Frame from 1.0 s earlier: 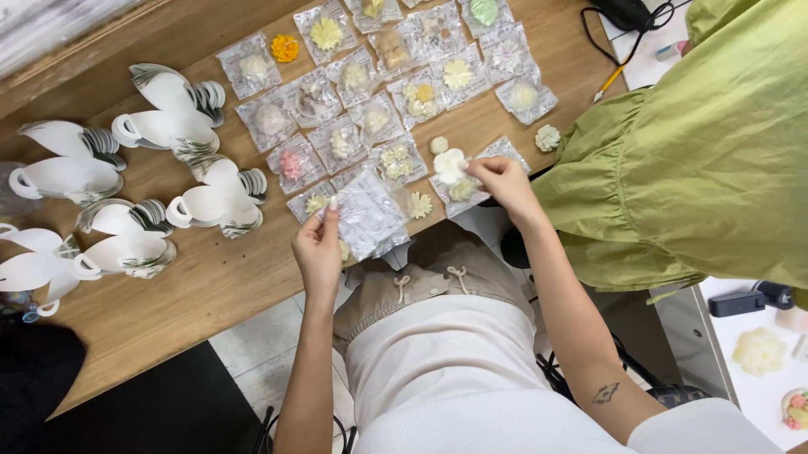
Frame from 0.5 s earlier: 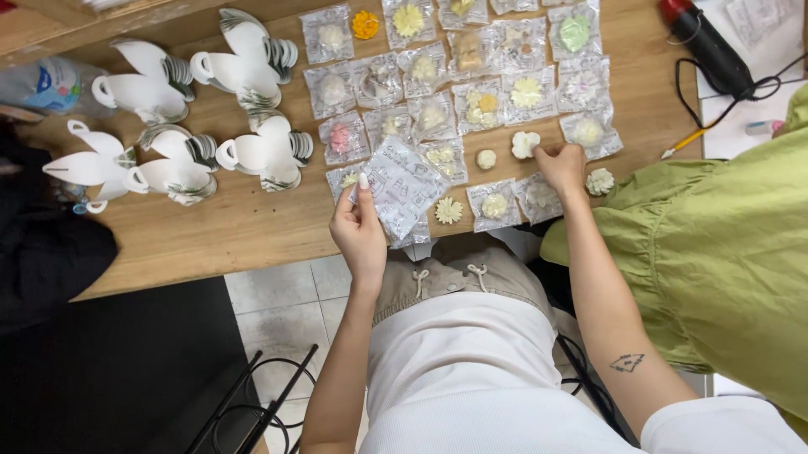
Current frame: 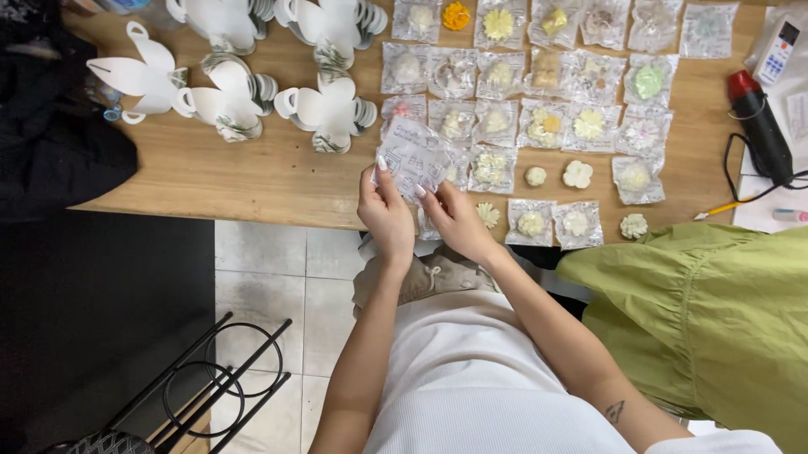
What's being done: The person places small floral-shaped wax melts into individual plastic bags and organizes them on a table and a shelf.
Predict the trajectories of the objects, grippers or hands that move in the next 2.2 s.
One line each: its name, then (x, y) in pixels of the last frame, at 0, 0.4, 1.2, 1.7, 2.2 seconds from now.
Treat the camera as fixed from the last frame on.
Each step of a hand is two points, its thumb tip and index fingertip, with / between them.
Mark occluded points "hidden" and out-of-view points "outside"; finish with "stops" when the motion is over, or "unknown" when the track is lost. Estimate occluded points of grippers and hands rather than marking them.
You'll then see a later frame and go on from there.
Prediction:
clear printed plastic bag: (414, 158) (316, 203) (243, 235) (157, 189) (14, 164)
left hand: (380, 169)/(387, 167) (277, 192)/(258, 165) (207, 223)/(215, 229) (141, 209)/(132, 197) (32, 200)/(24, 201)
right hand: (422, 194)/(421, 195) (347, 221)/(340, 215) (259, 206)/(276, 213) (263, 191)/(258, 169) (113, 165)/(74, 120)

